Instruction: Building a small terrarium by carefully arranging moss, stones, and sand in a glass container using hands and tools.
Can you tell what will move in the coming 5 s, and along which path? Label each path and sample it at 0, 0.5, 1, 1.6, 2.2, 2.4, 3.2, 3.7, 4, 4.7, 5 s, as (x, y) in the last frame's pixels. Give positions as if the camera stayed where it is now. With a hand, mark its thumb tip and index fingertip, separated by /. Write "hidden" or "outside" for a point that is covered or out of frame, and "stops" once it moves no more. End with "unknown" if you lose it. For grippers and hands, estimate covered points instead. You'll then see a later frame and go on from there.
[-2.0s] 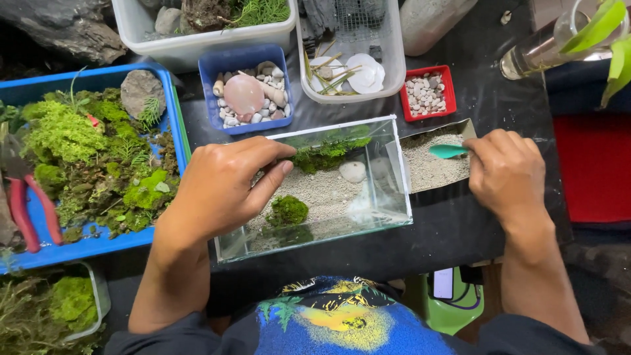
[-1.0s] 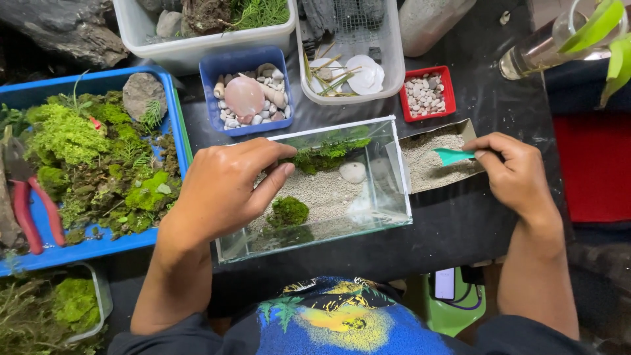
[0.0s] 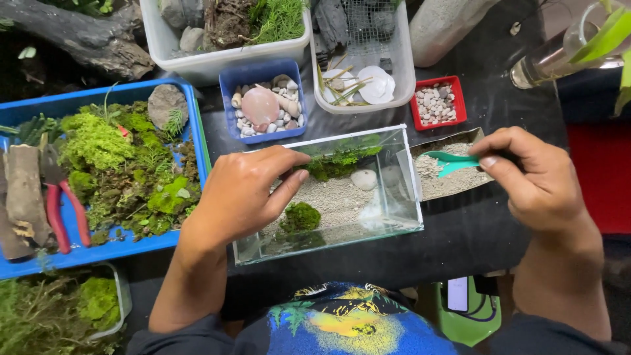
teal plastic spoon: (461, 162) (416, 178) (407, 180) (403, 181) (395, 178) (392, 180) (383, 190) (423, 183) (467, 172) (460, 169) (452, 166)
left hand: (303, 174)/(304, 163) (304, 174)/(305, 165) (304, 173)/(305, 166) (304, 173)/(305, 166) (304, 174)/(307, 166) (306, 176)/(306, 166) (306, 257)/(307, 246) (310, 208)/(309, 198) (308, 202)/(304, 192) (312, 198)/(309, 187) (312, 198)/(307, 187)
right hand: (490, 160)/(475, 151) (453, 178)/(438, 185) (444, 188)/(428, 200) (430, 220)/(411, 203) (412, 204)/(401, 193) (410, 202)/(400, 198) (403, 211)/(395, 207) (461, 207)/(452, 196) (502, 192)/(495, 180) (491, 172)/(481, 173) (482, 175)/(471, 168)

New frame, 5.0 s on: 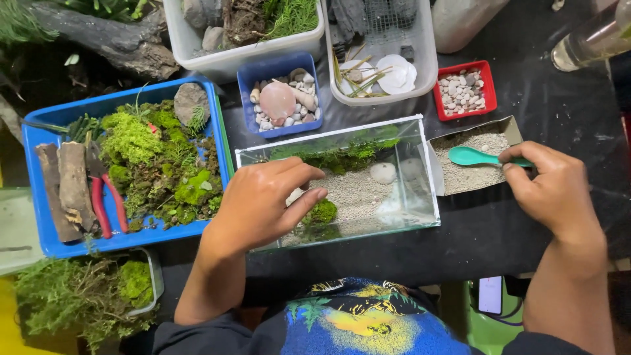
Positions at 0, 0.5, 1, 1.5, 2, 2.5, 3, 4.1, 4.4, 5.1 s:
teal plastic spoon: (480, 158) (476, 157) (473, 155) (493, 149) (468, 157) (467, 159) (494, 155) (397, 178) (391, 182) (398, 185)
left hand: (324, 190)/(320, 179) (320, 191)/(317, 180) (322, 192)/(316, 183) (323, 191)/(318, 180) (323, 189)/(318, 182) (323, 188)/(316, 181) (321, 188)/(318, 180) (375, 202)/(373, 156) (363, 194)/(365, 161) (335, 192)/(349, 156)
right hand: (514, 166)/(502, 159) (499, 166)/(497, 153) (496, 164)/(494, 152) (534, 154)/(521, 146) (494, 159)/(484, 155) (495, 159)/(481, 154) (520, 155)/(509, 150) (437, 175)/(427, 176) (410, 202)/(413, 182) (427, 205)/(431, 202)

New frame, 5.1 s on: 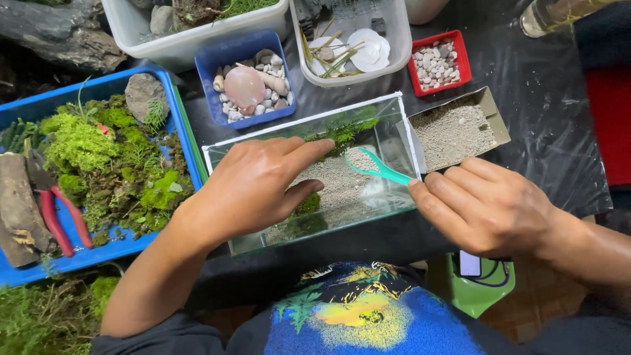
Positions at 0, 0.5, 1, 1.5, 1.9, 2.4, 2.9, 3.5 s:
teal plastic spoon: (383, 171) (388, 154) (383, 145) (404, 152) (410, 146) (406, 144) stops
left hand: (317, 183)/(329, 144) (317, 192)/(320, 159) (310, 183)/(329, 160) (325, 166)/(371, 130) (323, 168)/(368, 142) (325, 160)/(369, 131) (318, 166)/(365, 135) (320, 161)/(362, 129)
right hand: (414, 189)/(418, 186) (412, 167)/(427, 186) (423, 151)/(426, 167) (437, 161)/(434, 157) (448, 153)/(448, 153) (442, 150)/(442, 150) (439, 148)/(438, 148) (434, 148)/(433, 148)

